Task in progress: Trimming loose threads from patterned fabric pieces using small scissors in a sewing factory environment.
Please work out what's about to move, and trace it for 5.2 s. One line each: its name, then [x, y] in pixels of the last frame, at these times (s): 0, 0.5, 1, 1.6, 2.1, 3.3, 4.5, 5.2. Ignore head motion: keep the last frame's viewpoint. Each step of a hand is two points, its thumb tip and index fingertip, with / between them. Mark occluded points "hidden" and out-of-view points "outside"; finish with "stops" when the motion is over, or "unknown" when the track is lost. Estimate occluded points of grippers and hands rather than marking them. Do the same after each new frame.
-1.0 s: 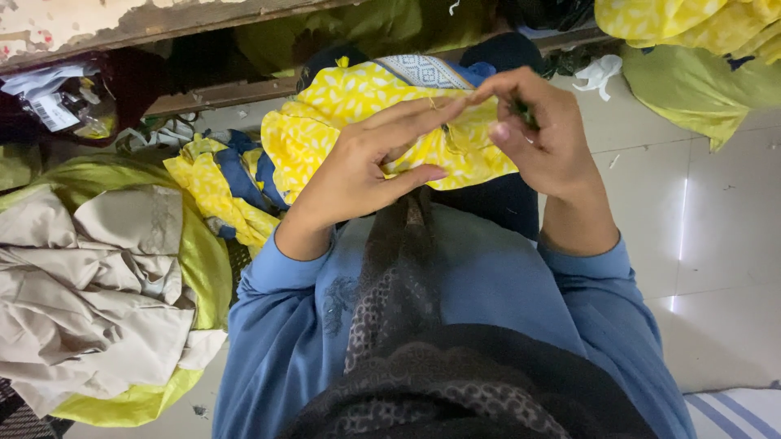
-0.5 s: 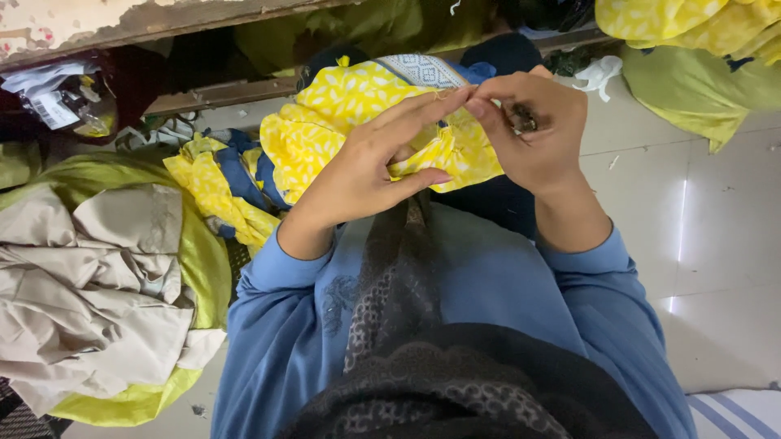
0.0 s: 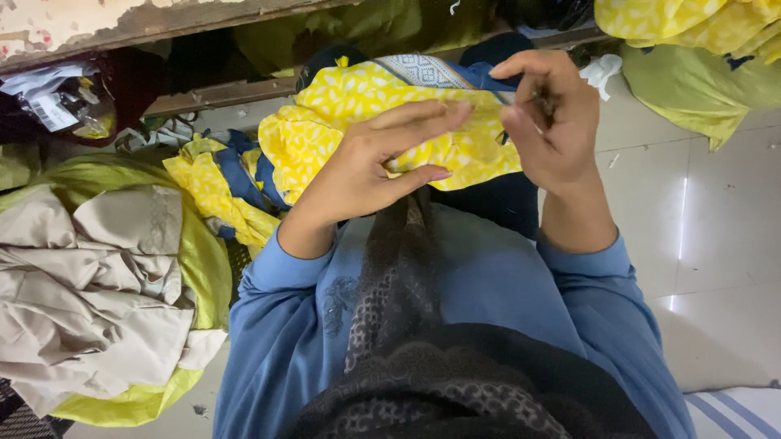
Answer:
yellow leaf-patterned fabric with blue border: [360, 110] [361, 110] [358, 110] [358, 111] [360, 111] [362, 104] [382, 100] [392, 115]
small green thread scissors: [541, 104] [477, 134] [472, 125] [451, 133] [489, 131] [557, 115] [661, 116] [481, 136]
left hand: [449, 175]/[466, 115] [451, 174]/[462, 95] [452, 177]/[465, 94] [456, 178]/[471, 96] [455, 173]/[464, 82] [445, 165]/[449, 101] [454, 162]/[440, 141] [408, 162]/[383, 148]
right hand: [510, 109]/[500, 82] [462, 141]/[450, 128] [461, 132]/[458, 121] [440, 136]/[465, 132] [469, 122]/[471, 122] [529, 103]/[537, 98] [633, 77]/[640, 92] [450, 142]/[445, 123]

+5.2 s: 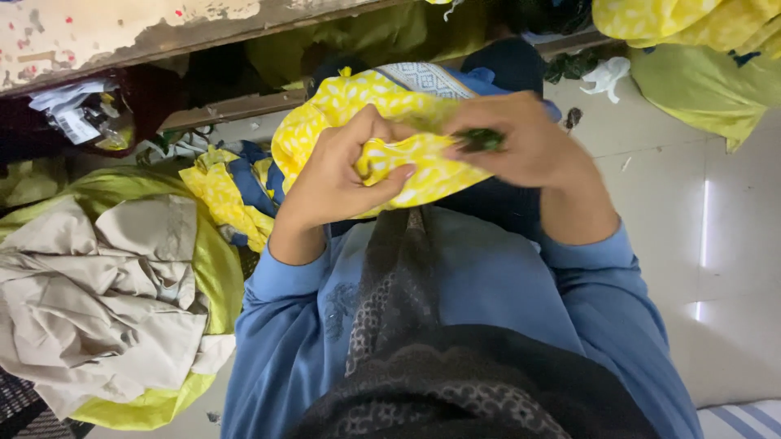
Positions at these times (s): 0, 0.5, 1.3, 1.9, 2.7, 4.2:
yellow leaf-patterned fabric with blue border: [390, 122] [399, 130] [395, 138] [390, 140] [372, 119] [358, 142]
small green thread scissors: [478, 140] [657, 82] [598, 96] [514, 128] [496, 125] [510, 114]
left hand: [406, 166]/[382, 154] [399, 156]/[363, 149] [401, 152]/[367, 131] [340, 146]/[303, 146] [441, 158]/[450, 153] [343, 159]/[341, 139]
right hand: [448, 147]/[443, 129] [621, 63]/[638, 47] [552, 62]/[605, 26] [475, 135]/[472, 135] [462, 123]/[462, 141] [482, 111]/[475, 107]

